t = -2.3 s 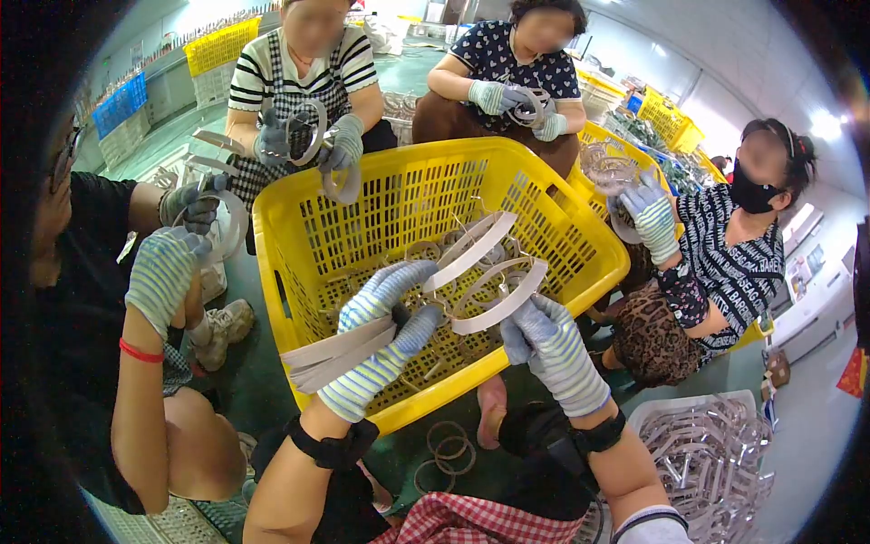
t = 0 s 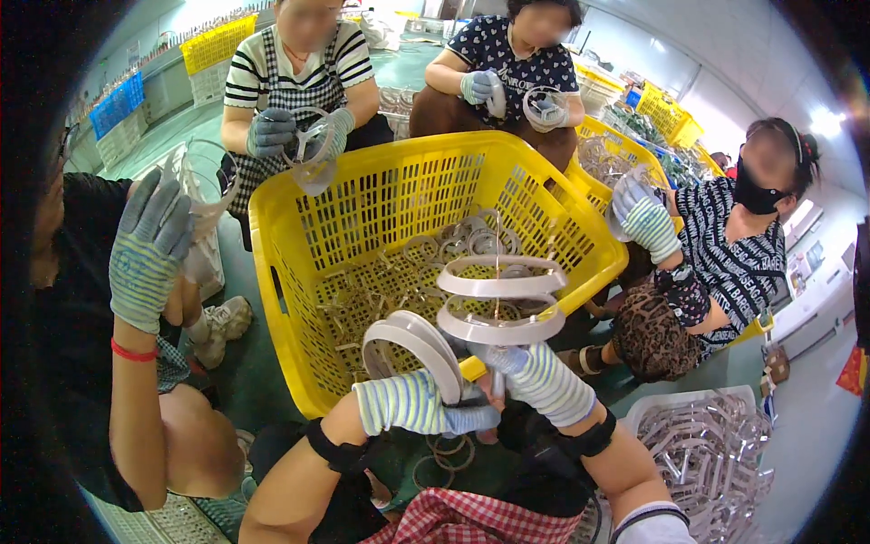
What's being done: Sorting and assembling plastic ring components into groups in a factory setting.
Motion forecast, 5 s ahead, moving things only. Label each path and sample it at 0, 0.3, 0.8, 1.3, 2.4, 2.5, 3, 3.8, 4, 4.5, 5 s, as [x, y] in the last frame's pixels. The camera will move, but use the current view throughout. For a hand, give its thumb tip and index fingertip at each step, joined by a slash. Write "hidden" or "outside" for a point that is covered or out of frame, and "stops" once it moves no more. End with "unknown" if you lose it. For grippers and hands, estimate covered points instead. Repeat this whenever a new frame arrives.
stack of grey plastic rings: [412, 347] [420, 344] [348, 361] [282, 295] [265, 295] [269, 297] [294, 331] [305, 342] [309, 346] [323, 356] [321, 360]
three-pronged wire rack with rings: [499, 306] [508, 308] [559, 272] [478, 294] [477, 281] [473, 285] [482, 298] [499, 295] stops
grey plastic ring: hidden hidden [472, 299] [399, 250] [382, 230] [390, 235] [436, 265] [454, 259] [453, 263] [460, 273] [459, 273]
left hand: [493, 413]/[496, 403] [494, 419]/[496, 408] [442, 333]/[456, 318] [369, 253]/[390, 257] [354, 248]/[371, 251] [357, 251]/[374, 254] [404, 308]/[418, 296] [413, 310]/[420, 281] [410, 318]/[423, 291] [428, 331]/[438, 302] [429, 324]/[427, 294]
right hand: [470, 348]/[459, 312] [473, 348]/[453, 316] [531, 287]/[511, 284] [497, 334]/[489, 305] [496, 318]/[499, 289] [497, 321]/[498, 292] [515, 328]/[511, 302] [533, 321]/[514, 311] [529, 321]/[511, 319] [526, 329]/[521, 316] [528, 325]/[524, 314]

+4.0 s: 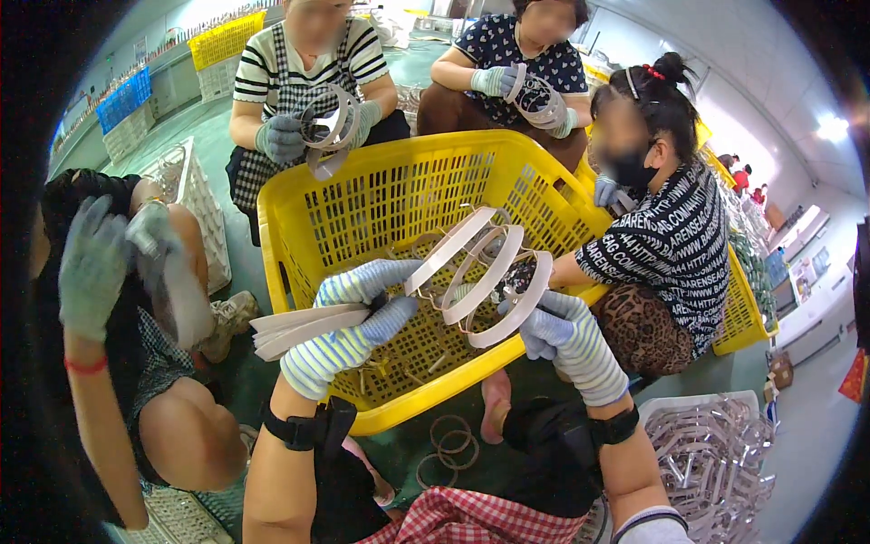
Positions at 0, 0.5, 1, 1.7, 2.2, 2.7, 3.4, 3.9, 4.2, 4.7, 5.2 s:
stack of grey plastic rings: [304, 329] [317, 339] [316, 344] [315, 281] [309, 275] [300, 283] [315, 288] [301, 287] [283, 286] [291, 313] [288, 288]
three-pronged wire rack with rings: [495, 286] [497, 288] [496, 289] [687, 346] [675, 471] [665, 476] hidden hidden hidden hidden hidden
grey plastic ring: [450, 250] [458, 260] [456, 260] [672, 309] hidden hidden hidden hidden hidden hidden hidden
left hand: [406, 304]/[420, 277] [424, 317]/[435, 288] [425, 310]/[424, 280] [398, 257]/[407, 239] [398, 261]/[408, 241] [394, 265]/[400, 245] [414, 278]/[424, 262] [392, 251]/[402, 246] [370, 251]/[382, 252] [370, 272]/[377, 267] [369, 251]/[380, 249]
right hand: [527, 311]/[510, 310] [525, 320]/[520, 307] [527, 317]/[524, 306] [702, 395]/[701, 380] [678, 497]/[687, 482] [667, 516]/[679, 500] [697, 444]/[694, 422] [502, 130]/[471, 136] [391, 222]/[392, 232] [467, 349]/[476, 350] [439, 295]/[440, 296]

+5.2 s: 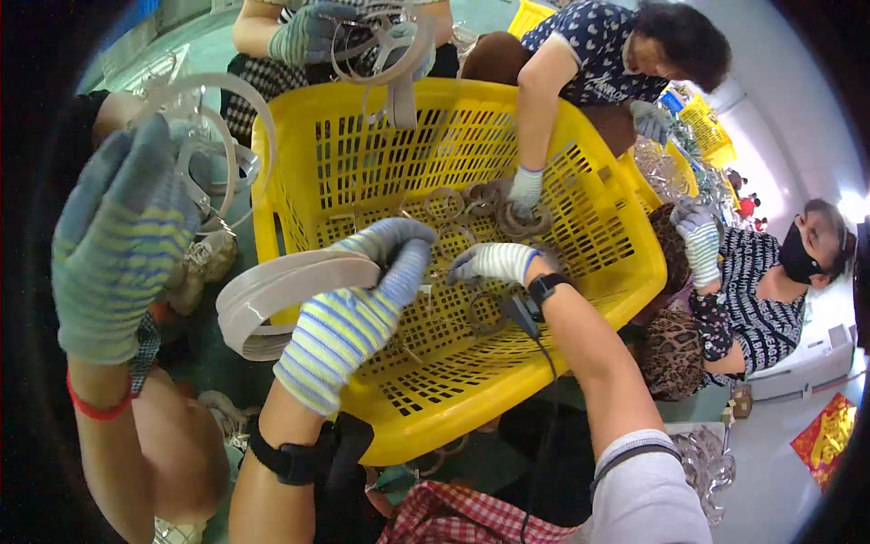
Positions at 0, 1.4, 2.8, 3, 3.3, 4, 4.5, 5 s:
stack of grey plastic rings: [285, 292] [325, 355] [456, 365] [474, 397] [490, 377] [309, 361] [271, 349] [308, 399]
three-pronged wire rack: hidden [559, 304] [610, 335] [543, 349] [598, 342] [613, 312] [528, 337] [551, 320]
grey plastic ring: hidden hidden hidden hidden hidden [521, 272] [495, 295] [540, 310]
left hand: [423, 252]/[431, 243] [489, 283]/[498, 266] [550, 439]/[528, 446] [555, 481]/[535, 477] [561, 446]/[548, 433] [486, 326]/[482, 322] [444, 277]/[456, 274] [498, 402]/[494, 326]
right hand: [454, 278]/[451, 277] [555, 321]/[536, 314] [581, 370]/[553, 362] [524, 411]/[495, 388] [562, 384]/[524, 374] [587, 340]/[572, 326] [551, 376]/[542, 343] [575, 354]/[568, 322]

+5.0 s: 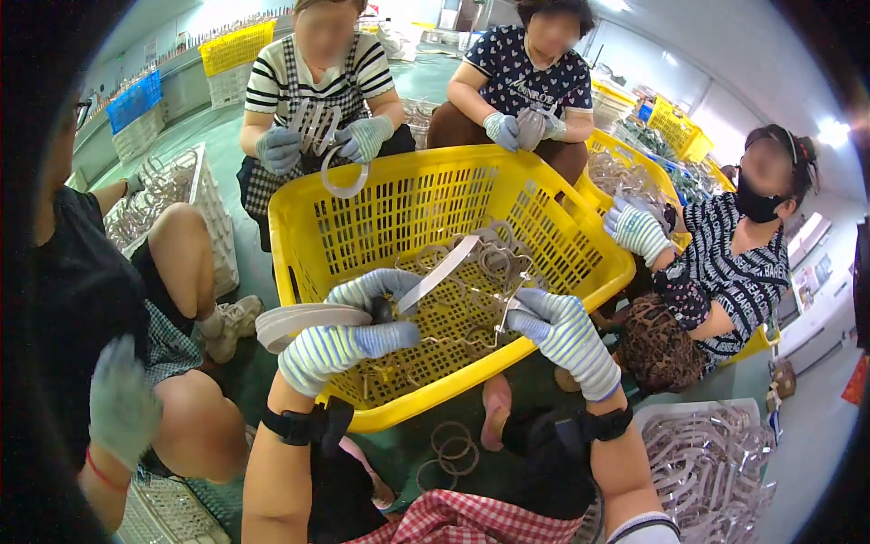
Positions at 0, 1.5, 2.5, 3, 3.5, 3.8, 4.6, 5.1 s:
stack of grey plastic rings: [307, 324] [356, 344] [336, 364] [344, 353] [344, 349] [342, 352] [346, 359] [344, 366]
three-pronged wire rack: [489, 302] [473, 280] [450, 279] [473, 265] [469, 266] [474, 281] [481, 284] [481, 283]
grey plastic ring: [439, 273] [440, 249] [440, 256] [470, 249] [469, 255] [468, 273] [479, 268] [477, 275]
left hand: [419, 333]/[417, 290] [436, 306]/[407, 240] [411, 315]/[404, 268] [449, 329]/[409, 241] [440, 304]/[408, 249] [441, 322]/[415, 275] [441, 324]/[428, 261] [440, 317]/[432, 281]
right hand: [511, 323]/[509, 304] [480, 304]/[465, 321] [464, 305]/[462, 309] [496, 307]/[471, 318] [490, 307]/[466, 319] [489, 315]/[465, 326] [513, 315]/[476, 327] [516, 309]/[476, 327]

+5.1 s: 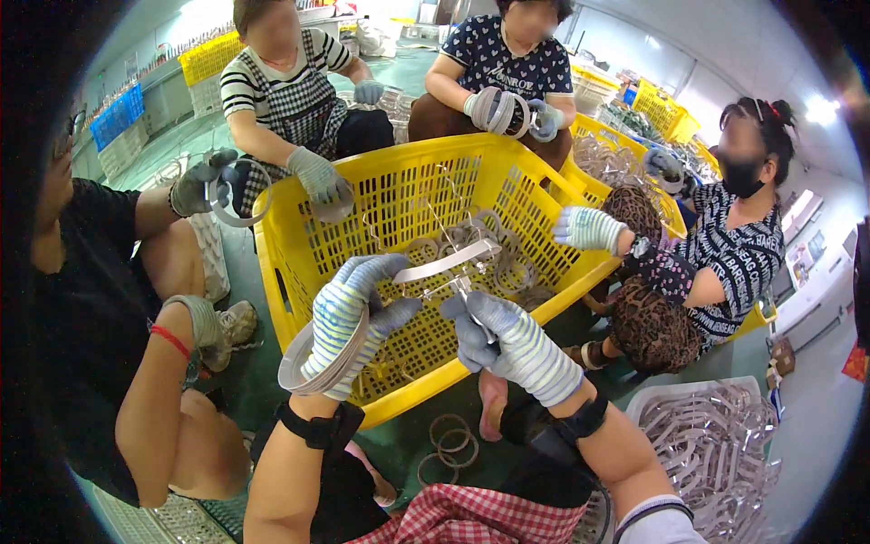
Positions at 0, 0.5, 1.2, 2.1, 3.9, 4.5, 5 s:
stack of grey plastic rings: [319, 360] [385, 356] [405, 339] [269, 304] [311, 344] [314, 343] [320, 363]
three-pronged wire rack: [450, 269] [511, 283] [511, 284] [494, 291] [468, 272] [461, 274] [477, 262]
grey plastic ring: [446, 261] [509, 291] [511, 286] [495, 294] [475, 280] [467, 285] [480, 271]
grey plastic ring: hidden hidden [438, 319] [376, 247] [432, 240] [440, 246] [467, 234]
left hand: [412, 306]/[400, 270] [471, 396]/[446, 391] [475, 373]/[461, 352] [334, 252]/[350, 249] [388, 284]/[392, 252] [405, 295]/[383, 242] [411, 300]/[409, 264]
right hand: [486, 292]/[449, 314] [470, 314]/[455, 304] [477, 310]/[466, 282] [489, 322]/[487, 289] [502, 282]/[477, 320] [482, 299]/[463, 314] [491, 285]/[467, 301]

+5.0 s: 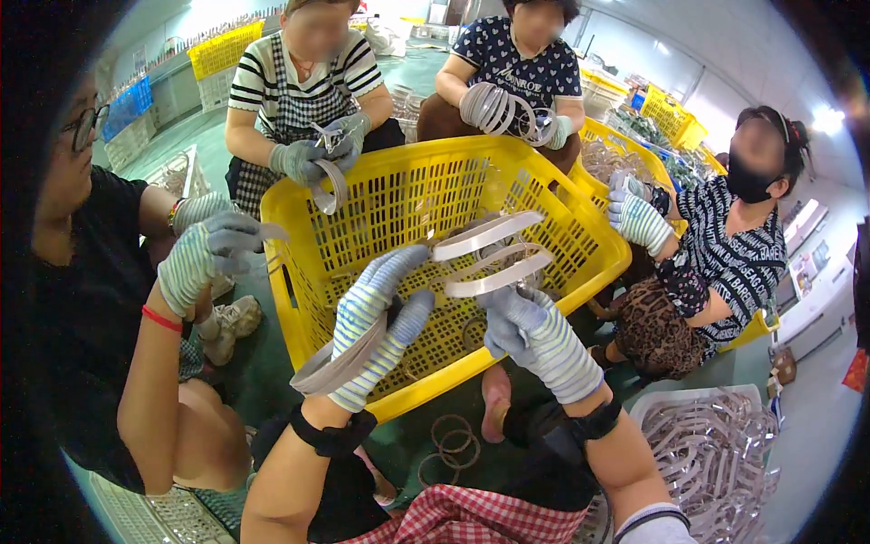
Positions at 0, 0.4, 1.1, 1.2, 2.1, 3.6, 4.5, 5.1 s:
stack of grey plastic rings: [336, 360] [408, 358] [368, 367] [351, 374] [290, 302] [307, 297] [309, 304] [278, 292]
three-pronged wire rack: [496, 264] [501, 319] [555, 273] [567, 266] [466, 288] [685, 239] [755, 465] hidden
grey plastic ring: [499, 272] [493, 342] [550, 277] [563, 274] [482, 293] [682, 256] hidden hidden
grey plastic ring: [487, 235] [504, 297] [569, 249] [581, 249] [448, 284] [686, 210] hidden hidden
grey plastic ring: hidden hidden [465, 305] [483, 293] [412, 264] [680, 168] hidden hidden
left hand: [429, 300]/[429, 264] [484, 411]/[485, 395] [464, 329]/[473, 311] [443, 315]/[463, 294] [376, 257]/[391, 257] [373, 245]/[380, 221] [394, 265]/[398, 239] [363, 242]/[379, 235]
right hand: [509, 287]/[485, 302] [472, 354]/[451, 320] [507, 283]/[495, 277] [528, 272]/[515, 271] [496, 319]/[494, 292] [688, 287]/[672, 288] [750, 486]/[755, 485] [659, 255]/[640, 255]

